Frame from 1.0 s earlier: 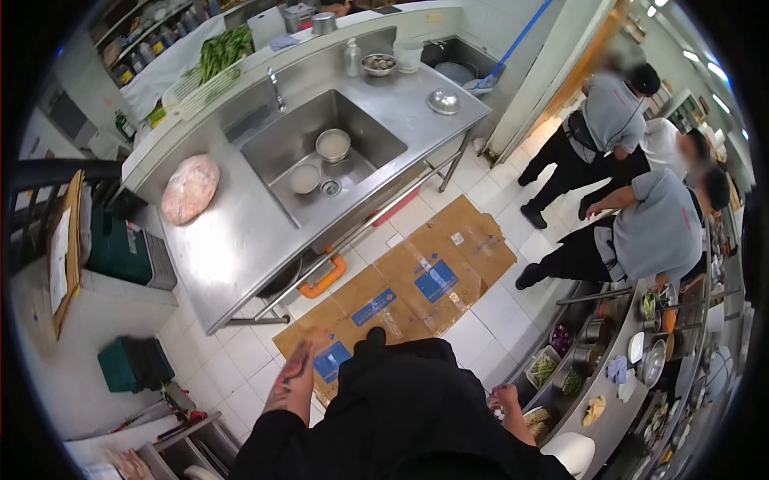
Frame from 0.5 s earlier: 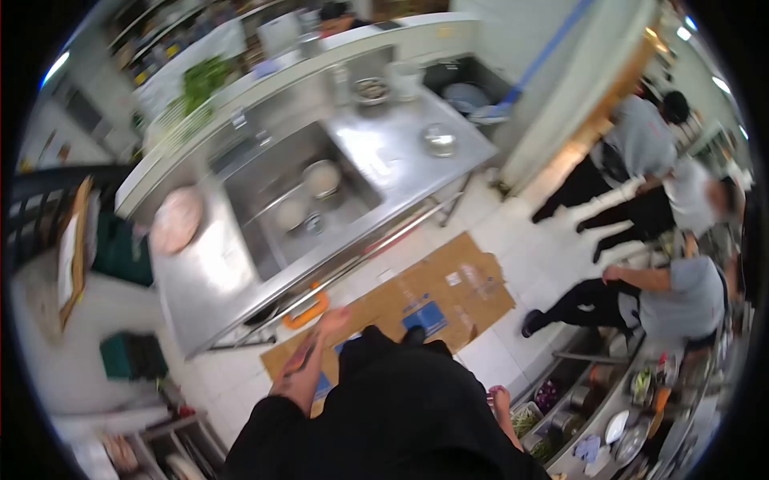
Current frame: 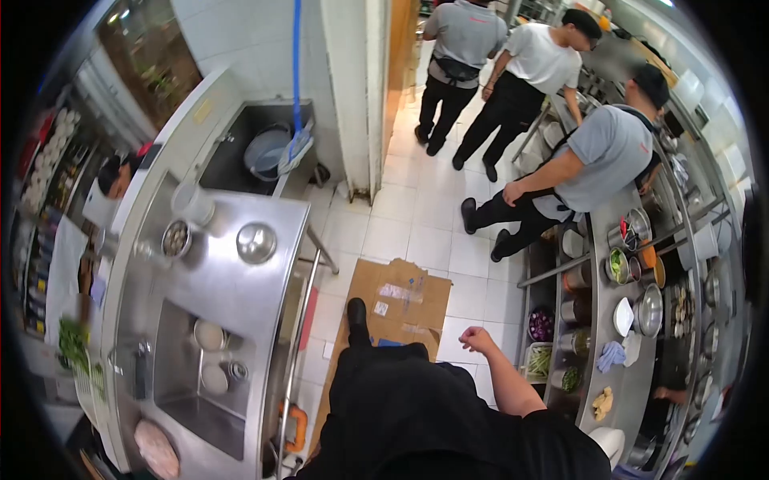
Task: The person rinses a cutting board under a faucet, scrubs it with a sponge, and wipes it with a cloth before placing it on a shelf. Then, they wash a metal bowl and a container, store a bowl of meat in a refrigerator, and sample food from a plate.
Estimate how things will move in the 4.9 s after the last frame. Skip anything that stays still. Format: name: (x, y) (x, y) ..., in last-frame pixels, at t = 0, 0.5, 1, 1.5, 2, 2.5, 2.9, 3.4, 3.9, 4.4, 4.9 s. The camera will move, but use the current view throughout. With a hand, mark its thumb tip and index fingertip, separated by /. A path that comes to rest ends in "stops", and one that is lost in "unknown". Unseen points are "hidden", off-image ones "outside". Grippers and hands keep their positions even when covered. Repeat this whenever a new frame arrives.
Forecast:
left hand: (333, 415)/(333, 412) (336, 244)/(338, 242) (360, 278)/(363, 279) (333, 283)/(330, 289) (385, 138)/(387, 139) (384, 172)/(382, 177) (402, 138)/(402, 143) (415, 112)/(416, 116) (439, 101)/(439, 105) (450, 97)/(450, 101) (451, 99)/(452, 103)
right hand: (459, 336)/(463, 337) (472, 343)/(474, 344) (486, 342)/(484, 338) (475, 177)/(472, 178) (471, 154)/(470, 157) (501, 142)/(499, 143) (543, 145)/(542, 148) (587, 176)/(588, 179) (601, 178)/(602, 180) (590, 169)/(592, 173) (592, 158)/(595, 162)

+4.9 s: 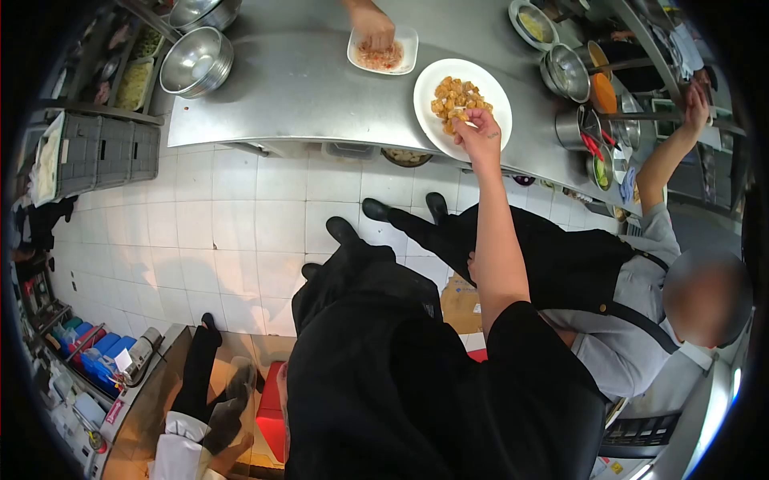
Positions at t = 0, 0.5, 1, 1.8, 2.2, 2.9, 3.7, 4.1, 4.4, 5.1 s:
piece of golden fried food: (460, 115) (449, 108) (415, 60) (396, 42) (386, 35) (367, 57) (362, 54) (238, 372) outside hidden
left hand: (290, 361)/(291, 354) (294, 361)/(294, 353) (292, 360)/(291, 351) (324, 379)/(321, 371) (317, 378)/(314, 370) (322, 380)/(319, 371) (319, 374)/(315, 367) (292, 369)/(289, 362) (287, 377)/(284, 372) (360, 358)/(356, 349)
right hand: (456, 115)/(463, 110) (445, 113)/(448, 97) (416, 54)/(415, 54) (397, 39)/(403, 33) (387, 31)/(392, 25) (366, 53)/(371, 53) (364, 48)/(364, 46) (247, 373)/(233, 354) outside (508, 343)/(511, 341)

